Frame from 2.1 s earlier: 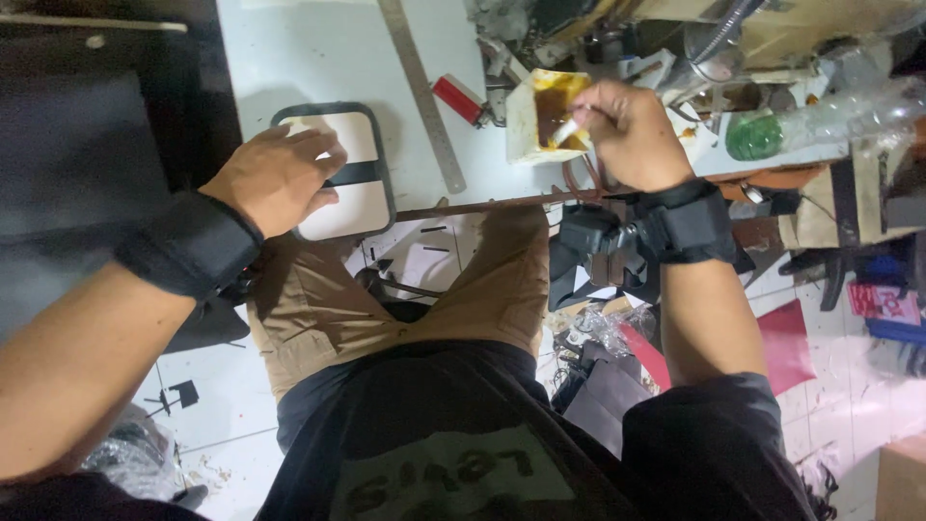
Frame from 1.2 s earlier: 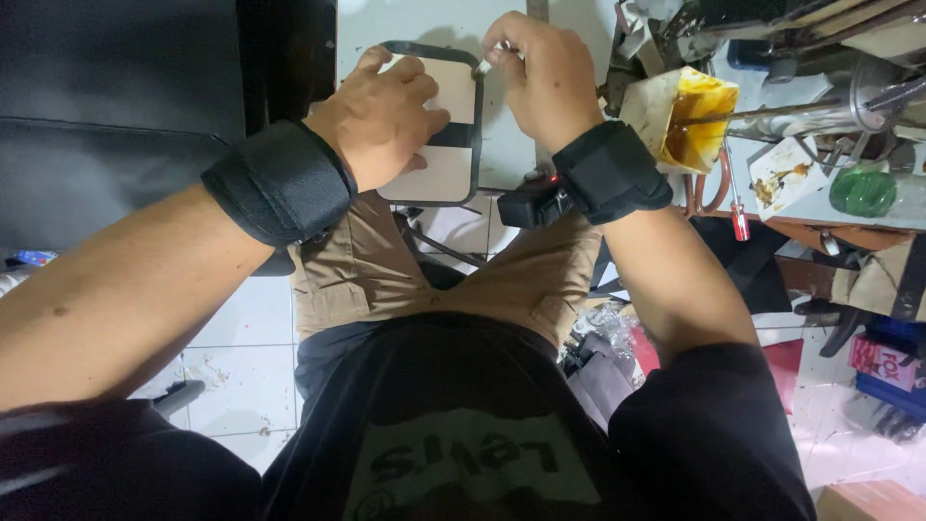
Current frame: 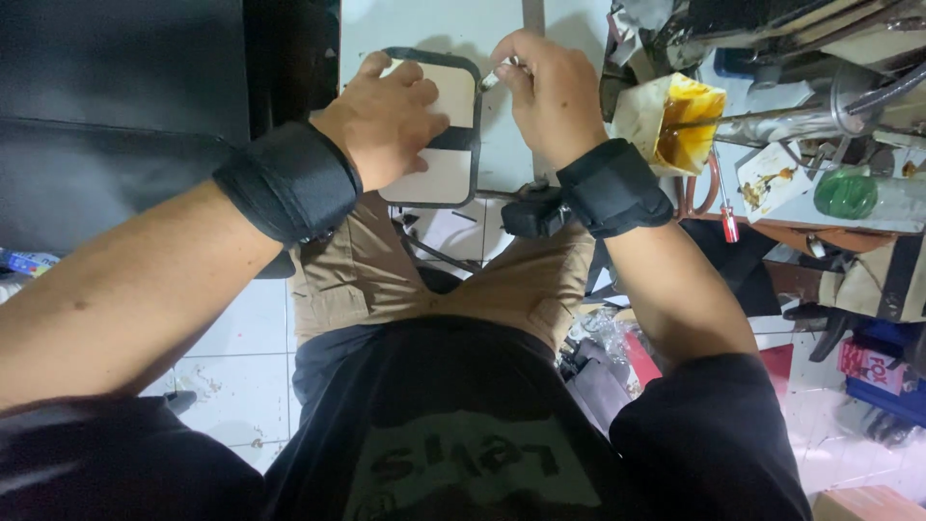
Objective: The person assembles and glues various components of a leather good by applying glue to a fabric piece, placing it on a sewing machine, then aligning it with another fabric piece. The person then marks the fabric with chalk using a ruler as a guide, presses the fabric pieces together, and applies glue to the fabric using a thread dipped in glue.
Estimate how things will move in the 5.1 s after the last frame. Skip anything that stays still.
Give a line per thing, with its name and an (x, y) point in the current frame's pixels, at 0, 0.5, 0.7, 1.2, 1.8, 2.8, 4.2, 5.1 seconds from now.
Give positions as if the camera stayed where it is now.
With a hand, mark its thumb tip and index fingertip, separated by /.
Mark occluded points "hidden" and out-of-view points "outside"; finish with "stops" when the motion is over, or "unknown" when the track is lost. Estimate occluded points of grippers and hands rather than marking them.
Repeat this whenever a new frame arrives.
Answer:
beige leather panel with black border: (421, 129) (422, 128) (420, 122) (416, 127) (417, 122) (411, 114) (413, 96) (415, 99)
small white glue brush: (501, 71) (488, 90) (482, 120) (485, 67) (484, 69) (680, 136) (487, 102) (494, 112)
left hand: (416, 164)/(432, 121) (417, 165)/(434, 123) (414, 159)/(432, 115) (416, 163)/(432, 121) (416, 158)/(433, 115) (407, 149)/(422, 96) (412, 153)/(436, 126) (414, 149)/(437, 123)
right hand: (501, 67)/(499, 60) (490, 88)/(484, 80) (480, 118)/(475, 113) (485, 68)/(481, 59) (482, 71)/(480, 63) (685, 133)/(682, 124) (490, 101)/(485, 93) (495, 109)/(494, 101)

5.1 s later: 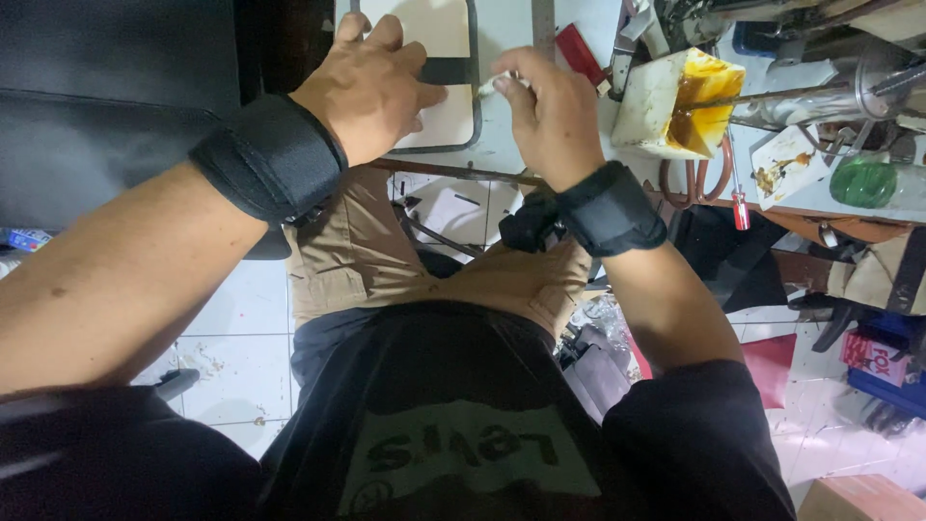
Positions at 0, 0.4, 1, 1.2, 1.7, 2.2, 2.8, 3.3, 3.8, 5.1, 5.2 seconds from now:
beige leather panel with black border: (415, 68) (416, 65) (412, 68) (415, 68) (413, 72) (404, 94) (406, 99) (413, 103) stops
small white glue brush: (496, 82) (491, 82) (485, 82) (483, 102) (479, 122) (725, 110) (687, 106) (611, 106) (512, 77) stops
left hand: (412, 121)/(437, 94) (411, 120)/(435, 92) (411, 124)/(435, 93) (410, 122)/(435, 92) (412, 121)/(435, 92) (449, 126)/(422, 103) (434, 139)/(440, 88) stops
right hand: (497, 80)/(497, 71) (492, 77)/(488, 73) (488, 83)/(483, 73) (486, 101)/(479, 92) (481, 118)/(478, 112) (731, 102)/(732, 97) (701, 99)/(690, 91) (622, 108)/(617, 98) (514, 74)/(515, 64) (510, 76)/(506, 65) (511, 77)/(507, 66)

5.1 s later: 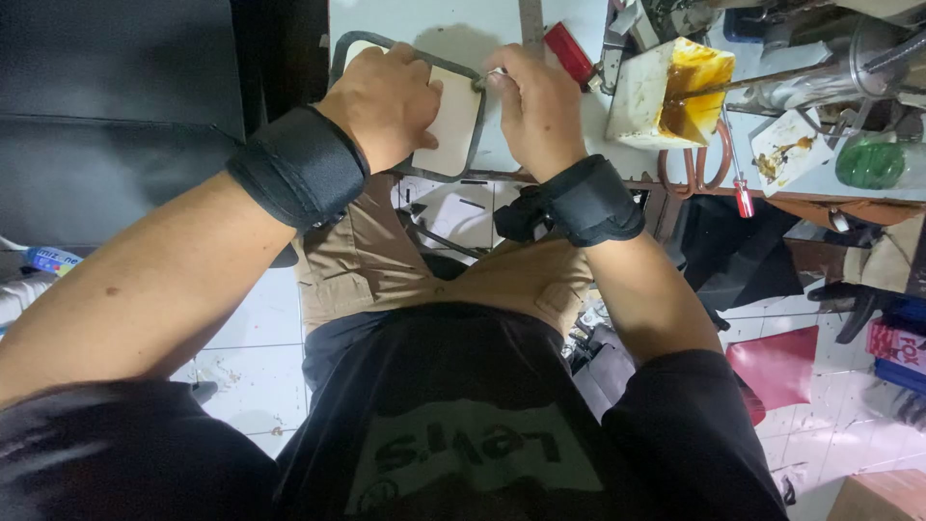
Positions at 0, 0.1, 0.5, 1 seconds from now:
beige leather panel with black border: (407, 106) (406, 104) (404, 92) (409, 82)
small white glue brush: (491, 77) (495, 78) (483, 129) (473, 143)
left hand: (431, 141)/(422, 93) (429, 139)/(421, 87) (429, 131)/(420, 76) (429, 128)/(424, 63)
right hand: (497, 75)/(492, 64) (499, 75)/(494, 65) (494, 119)/(485, 111) (485, 150)/(472, 135)

